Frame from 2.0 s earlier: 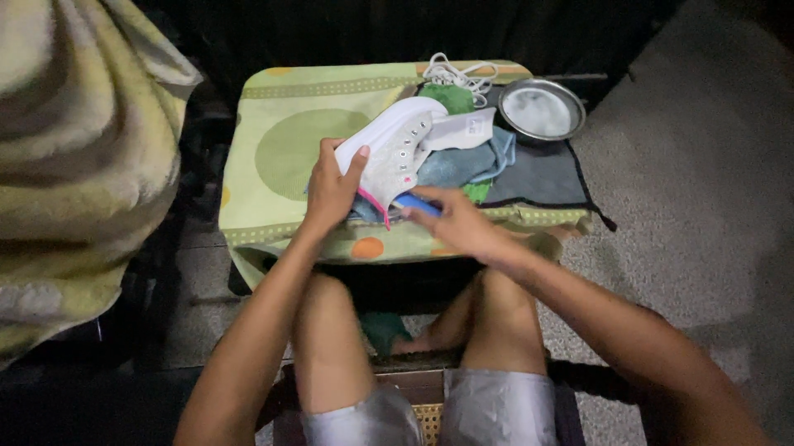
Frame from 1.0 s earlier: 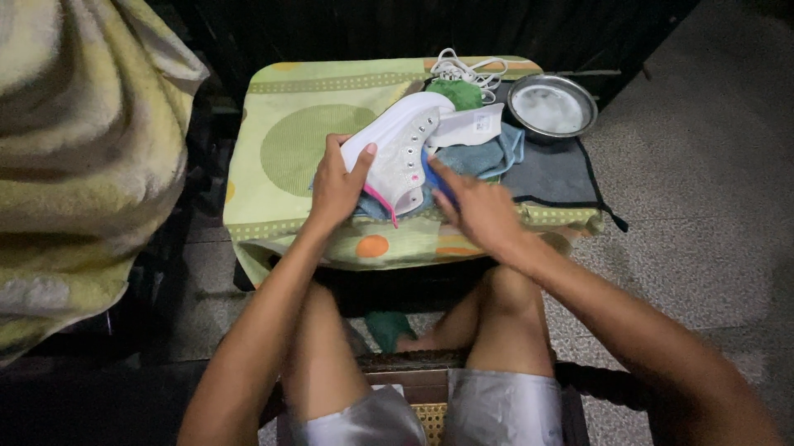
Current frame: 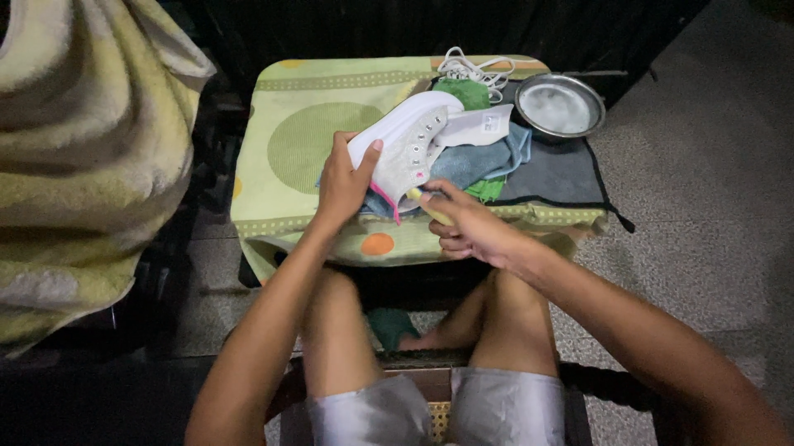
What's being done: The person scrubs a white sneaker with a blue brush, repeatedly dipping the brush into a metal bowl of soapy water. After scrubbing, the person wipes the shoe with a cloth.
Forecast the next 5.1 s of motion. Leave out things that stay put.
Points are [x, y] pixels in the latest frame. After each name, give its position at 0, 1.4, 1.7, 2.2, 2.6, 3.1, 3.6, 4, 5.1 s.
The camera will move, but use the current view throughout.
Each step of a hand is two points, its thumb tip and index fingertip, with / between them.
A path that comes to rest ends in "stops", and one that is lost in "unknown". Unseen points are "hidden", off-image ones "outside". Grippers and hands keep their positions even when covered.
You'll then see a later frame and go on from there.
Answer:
white sneaker with pink trim: [404, 146] [406, 147] [405, 145] [395, 135] [393, 133] [388, 129] [387, 130] [389, 131] [404, 145]
blue and yellow scrub brush: [432, 208] [437, 211] [443, 205] [449, 196] [458, 184] [455, 180] [455, 176] [450, 186] [434, 213]
left hand: [379, 142]/[360, 138] [383, 145]/[361, 138] [382, 143]/[361, 138] [376, 150]/[346, 143] [371, 147]/[345, 145] [365, 140]/[341, 143] [362, 141]/[340, 142] [365, 141]/[342, 142] [375, 142]/[359, 137]
right hand: [421, 198]/[419, 190] [442, 220]/[434, 194] [443, 215]/[434, 182] [442, 209]/[437, 172] [456, 205]/[446, 164] [454, 203]/[446, 161] [456, 201]/[447, 160] [443, 214]/[432, 176] [434, 231]/[416, 190]

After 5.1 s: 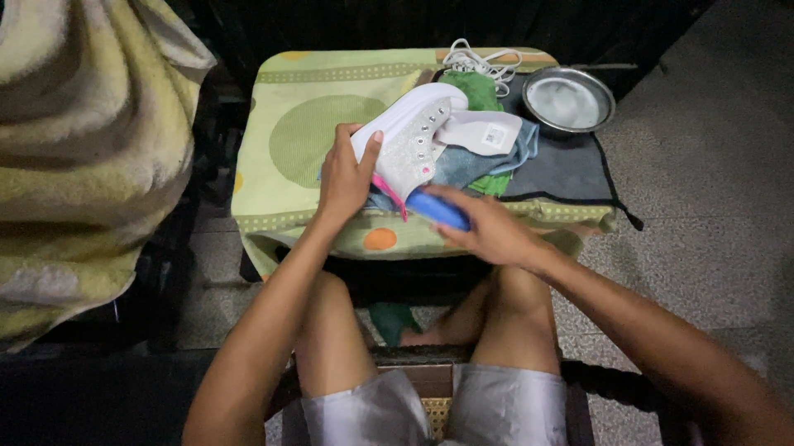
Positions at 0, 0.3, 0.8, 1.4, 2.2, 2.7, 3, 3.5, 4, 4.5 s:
blue and yellow scrub brush: [438, 209] [438, 211] [452, 194] [449, 195] [460, 172] [468, 151] [471, 147] [443, 202] [464, 161] [463, 164]
right hand: [438, 228]/[420, 186] [438, 230]/[419, 190] [450, 211]/[434, 168] [451, 213]/[435, 172] [452, 193]/[448, 151] [469, 173]/[464, 132] [472, 173]/[469, 131] [445, 216]/[431, 182] [459, 179]/[455, 141] [455, 177]/[448, 142]

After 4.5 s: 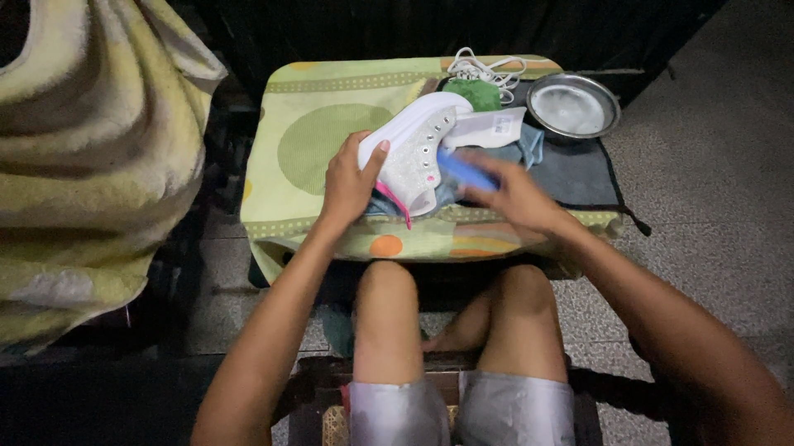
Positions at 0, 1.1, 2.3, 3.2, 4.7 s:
blue and yellow scrub brush: [468, 172] [453, 205] [447, 209] [449, 201] [454, 204]
right hand: [460, 185]/[453, 151] [448, 219]/[438, 182] [445, 225]/[431, 190] [438, 212]/[434, 185] [453, 217]/[437, 188]

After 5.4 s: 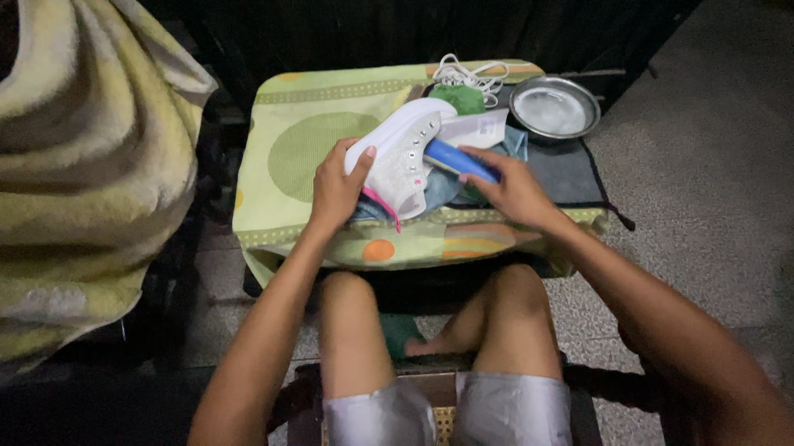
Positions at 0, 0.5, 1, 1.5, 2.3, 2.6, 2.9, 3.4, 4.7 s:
white sneaker with pink trim: [398, 154] [401, 155] [398, 154] [399, 155] [398, 154] [399, 155] [401, 156] [404, 153] [408, 107]
blue and yellow scrub brush: [462, 162] [447, 202] [455, 190] [464, 159] [441, 201] [454, 178] [455, 190] [533, 118] [578, 100]
left hand: [372, 149]/[364, 142] [372, 149]/[363, 144] [372, 149]/[364, 142] [373, 149]/[363, 143] [374, 149]/[363, 143] [376, 150]/[364, 143] [375, 151]/[365, 142] [389, 142]/[373, 136] [406, 50]/[373, 11]
right hand: [470, 178]/[459, 147] [449, 207]/[434, 181] [449, 199]/[440, 172] [469, 181]/[464, 149] [431, 211]/[421, 186] [445, 193]/[435, 166] [449, 197]/[440, 172] [542, 131]/[543, 100] [579, 117]/[592, 100]

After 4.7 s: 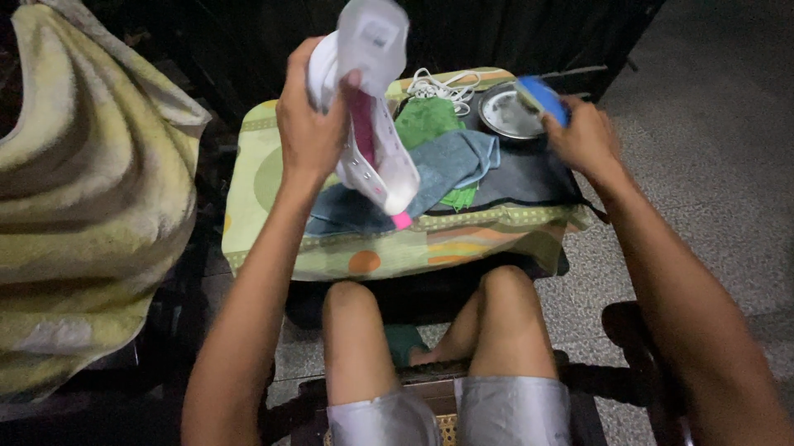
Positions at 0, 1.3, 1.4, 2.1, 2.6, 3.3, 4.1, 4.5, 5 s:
white sneaker with pink trim: [366, 124] [376, 166] [377, 168] [373, 166] [370, 160] [367, 160] [370, 162] [375, 160] [377, 160]
blue and yellow scrub brush: [543, 100] [417, 226] [418, 224] [416, 224] [419, 222] [416, 213] [417, 204] [424, 198] [426, 195]
left hand: [354, 73]/[324, 40] [362, 168]/[353, 119] [360, 167]/[353, 118] [355, 167]/[347, 116] [353, 161]/[342, 112] [359, 155]/[347, 118] [366, 160]/[354, 119] [370, 158]/[363, 120] [376, 160]/[367, 118]
right hand: [545, 117]/[558, 100] [411, 235]/[399, 205] [410, 221]/[404, 205] [412, 222]/[406, 206] [415, 235]/[406, 201] [417, 226]/[412, 204] [414, 220]/[402, 186] [421, 211]/[415, 181] [428, 211]/[419, 177]

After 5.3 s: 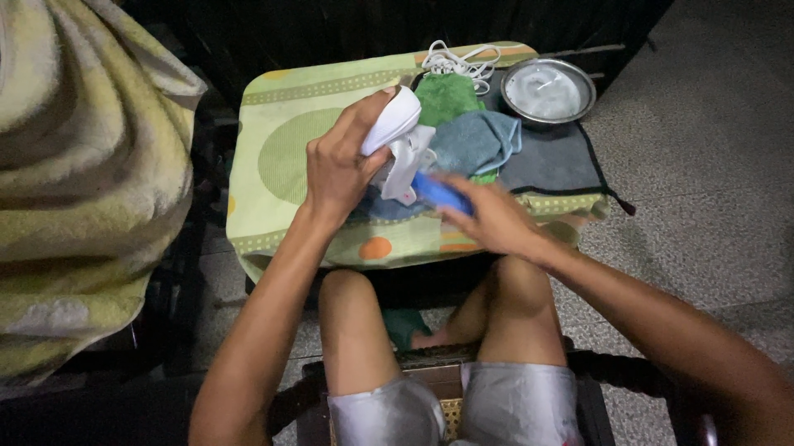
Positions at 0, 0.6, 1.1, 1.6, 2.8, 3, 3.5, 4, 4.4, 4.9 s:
white sneaker with pink trim: [399, 141] [398, 141] [380, 137] [399, 134] [395, 130] [389, 127] [323, 127] [356, 149] [343, 139] [344, 135]
blue and yellow scrub brush: [443, 193] [449, 179] [442, 187] [465, 181] [494, 117] [478, 130] [411, 198] [417, 213] [416, 196] [422, 201]
left hand: [392, 139]/[391, 94] [392, 140]/[387, 94] [354, 141]/[346, 79] [380, 127]/[373, 62] [411, 178]/[402, 166] [365, 158]/[411, 155] [278, 157]/[322, 129] [309, 147]/[349, 121] [319, 145]/[359, 119] [320, 142]/[359, 116]
right hand: [436, 209]/[427, 175] [451, 197]/[442, 161] [448, 211]/[436, 169] [472, 203]/[453, 164] [472, 159]/[478, 165] [464, 170]/[472, 174] [427, 224]/[407, 186] [414, 241]/[396, 211] [420, 224]/[406, 184] [415, 222]/[404, 178]

